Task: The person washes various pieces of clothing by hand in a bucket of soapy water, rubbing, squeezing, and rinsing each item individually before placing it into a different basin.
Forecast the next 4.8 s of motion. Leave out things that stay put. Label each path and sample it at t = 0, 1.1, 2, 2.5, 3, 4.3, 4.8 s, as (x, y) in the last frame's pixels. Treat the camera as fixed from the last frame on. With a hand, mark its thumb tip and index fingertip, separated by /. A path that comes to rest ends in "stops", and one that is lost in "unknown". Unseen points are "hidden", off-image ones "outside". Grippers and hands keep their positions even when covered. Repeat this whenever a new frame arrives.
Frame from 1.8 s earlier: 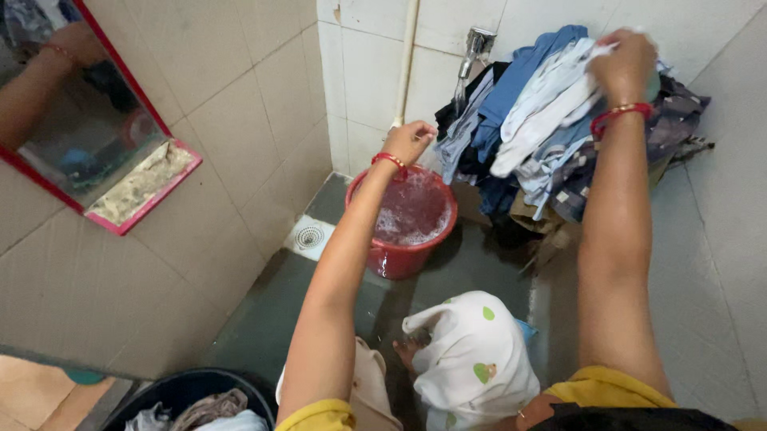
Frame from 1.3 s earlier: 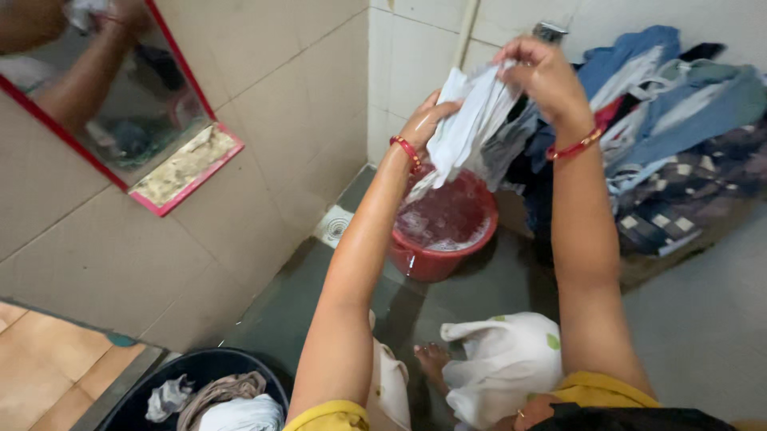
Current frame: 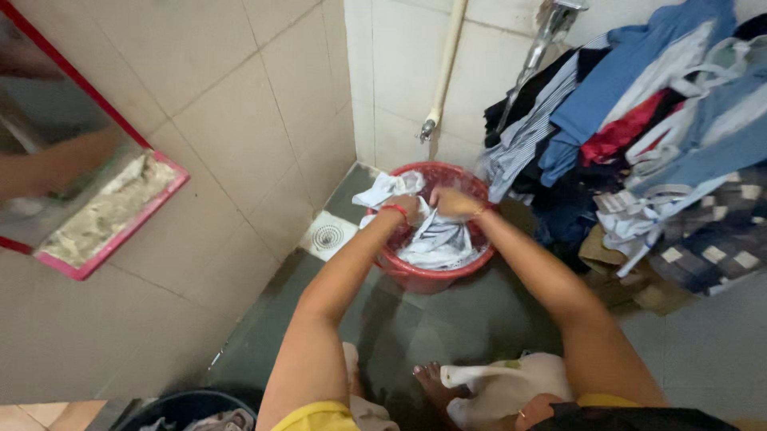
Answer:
long white sock: (437, 239) (426, 203) (443, 206) (445, 219) (433, 230) (438, 219) (420, 196)
left hand: (418, 216)/(415, 208) (396, 188)/(391, 182) (402, 190)/(402, 189) (404, 205)/(401, 205) (411, 189)/(413, 180) (400, 226)/(402, 217) (391, 211)/(397, 205)
right hand: (435, 206)/(427, 203) (440, 192)/(439, 188) (445, 185)/(447, 180) (420, 246)/(421, 241) (428, 214)/(430, 213) (402, 250)/(408, 247) (429, 161)/(435, 157)

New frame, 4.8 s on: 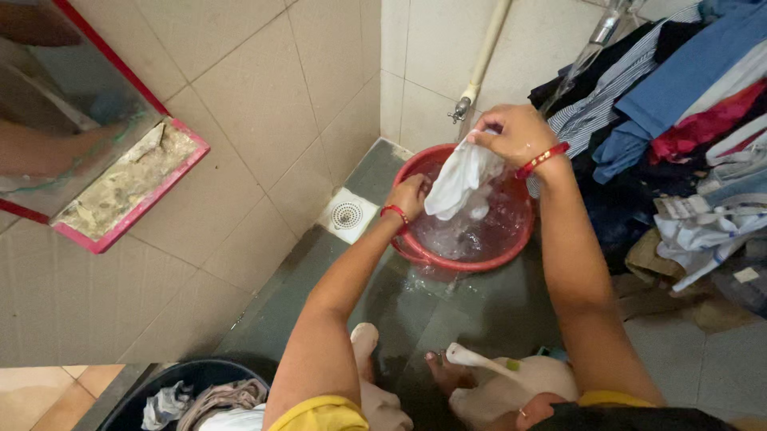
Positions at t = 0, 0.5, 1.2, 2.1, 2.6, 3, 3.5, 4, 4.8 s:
small white sock: hidden hidden hidden (377, 159) (340, 211) (309, 266) (271, 335) (232, 403) (232, 403)
long white sock: (458, 180) (481, 198) (465, 199) (445, 200) (454, 192) (454, 186) (454, 176) (450, 206) (475, 201)
left hand: (421, 191)/(427, 185) (430, 188)/(434, 180) (435, 167)/(429, 166) (379, 149)/(393, 167) (341, 202)/(345, 213) (232, 363)/(222, 361) (443, 242)/(430, 212) (446, 166)/(442, 170) (453, 208)/(443, 202)
right hand: (473, 142)/(480, 138) (434, 233)/(436, 231) (494, 173)/(492, 166) (467, 183)/(470, 179) (480, 166)/(484, 173) unknown

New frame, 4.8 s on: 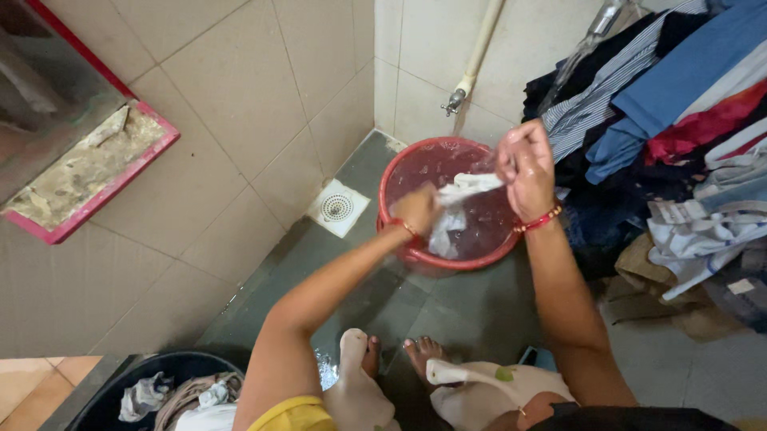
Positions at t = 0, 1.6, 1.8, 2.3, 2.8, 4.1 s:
long white sock: (461, 194) (432, 199) (445, 192) (431, 211) (481, 125) (479, 137)
left hand: (441, 201)/(431, 195) (419, 162)/(424, 155) (419, 231)/(421, 223) (415, 189)/(416, 184) (411, 190)/(415, 183) (411, 194)/(412, 183)
right hand: (503, 147)/(509, 143) (446, 204)/(452, 193) (426, 225)/(431, 216) (431, 188)/(432, 187) (515, 38)/(514, 34) (512, 21)/(529, 38)

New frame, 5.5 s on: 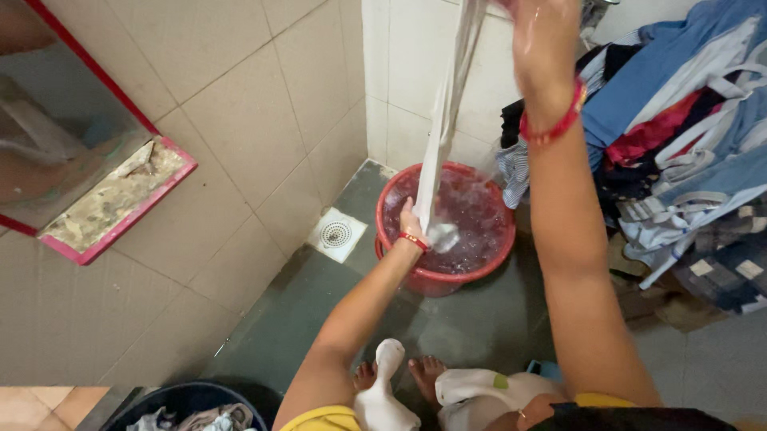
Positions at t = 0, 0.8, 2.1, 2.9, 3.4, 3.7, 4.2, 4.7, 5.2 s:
long white sock: (446, 120) (424, 193) (427, 187) (190, 388) outside outside hidden hidden hidden
blue-green strappy garment: (719, 144) (719, 144) (719, 144) (719, 144) (719, 144) (719, 144) outside (496, 181) (433, 207)
left hand: (410, 196)/(433, 192) (407, 165)/(415, 170) (426, 187)/(436, 182) (203, 348)/(208, 343) (270, 346)/(265, 332) (474, 181)/(472, 172) (441, 191)/(438, 188) (442, 177)/(424, 153) (435, 228)/(430, 192)
right hand: outside/(487, 4) (431, 188)/(421, 173) (425, 175)/(422, 190) (386, 202)/(385, 203) (437, 220)/(436, 212) (676, 129)/(699, 117) outside (525, 138)/(520, 118) (440, 230)/(444, 224)

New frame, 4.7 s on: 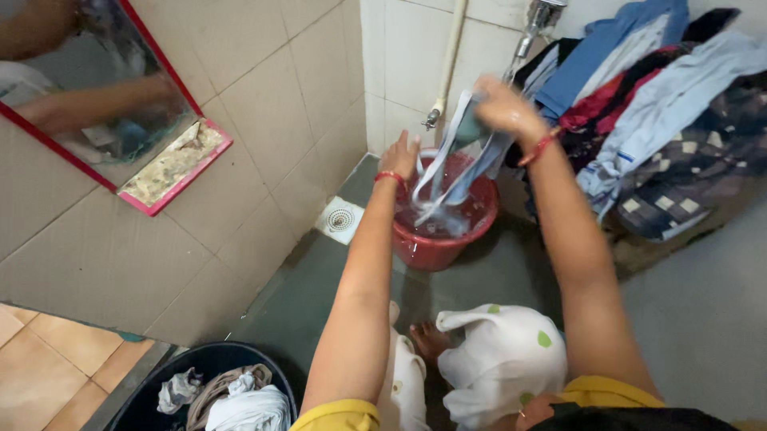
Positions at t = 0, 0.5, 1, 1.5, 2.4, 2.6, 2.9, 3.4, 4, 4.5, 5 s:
blue-green strappy garment: (465, 150) (416, 186) (416, 202) (419, 172) (416, 211) (424, 211) (418, 163) (421, 214) (430, 189) (432, 157) (419, 172)
left hand: (420, 150)/(405, 132) (417, 198)/(412, 168) (408, 213)/(405, 203) (393, 143)/(398, 139) (412, 218)/(409, 216) (412, 195)/(412, 191) (403, 135)/(403, 132) (411, 180)/(415, 165) (437, 205)/(431, 174) (425, 132)/(420, 131) (413, 146)/(420, 140)
right hand: (484, 108)/(480, 94) (423, 206)/(426, 201) (411, 209)/(414, 201) (441, 189)/(451, 178) (408, 211)/(408, 203) (419, 213)/(418, 206) (431, 168)/(430, 168) (421, 204)/(421, 199) (438, 171)/(439, 168) (451, 151)/(434, 150) (420, 150)/(424, 134)

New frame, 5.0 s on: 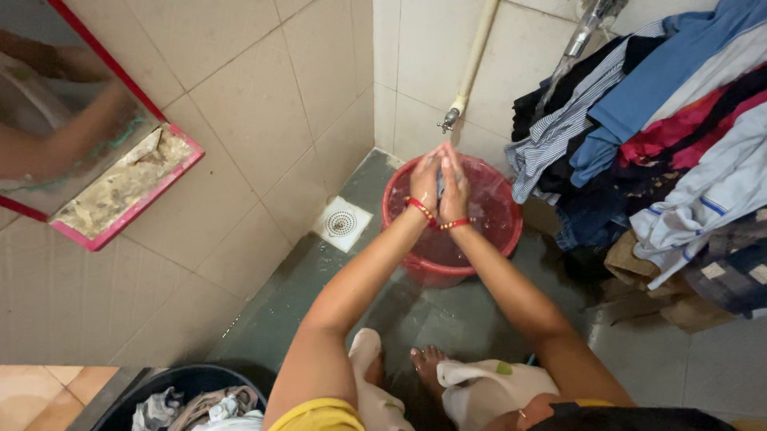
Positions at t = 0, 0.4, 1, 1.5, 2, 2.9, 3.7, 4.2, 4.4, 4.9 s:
blue-green strappy garment: (440, 182) (432, 176) (437, 169) (304, 264) outside outside outside hidden hidden hidden
blue cloth: (645, 90) (645, 90) (645, 90) hidden hidden (730, 53) (488, 184) (467, 233) (448, 237) (443, 230)
left hand: (434, 154)/(444, 147) (430, 159)/(439, 161) (438, 162)/(441, 163) (288, 269)/(286, 262) (219, 411)/(209, 391) (507, 168)/(497, 156) (474, 135)/(475, 127) (446, 226)/(451, 214) (431, 254)/(436, 244) (432, 247)/(433, 237)
right hand: (443, 164)/(450, 143) (428, 155)/(428, 145) (442, 152)/(437, 161) (345, 226)/(335, 229) (334, 292)/(330, 284) (713, 42)/outside (512, 163)/(512, 140) (476, 191)/(474, 192) (456, 241)/(452, 232) (446, 214)/(442, 212)

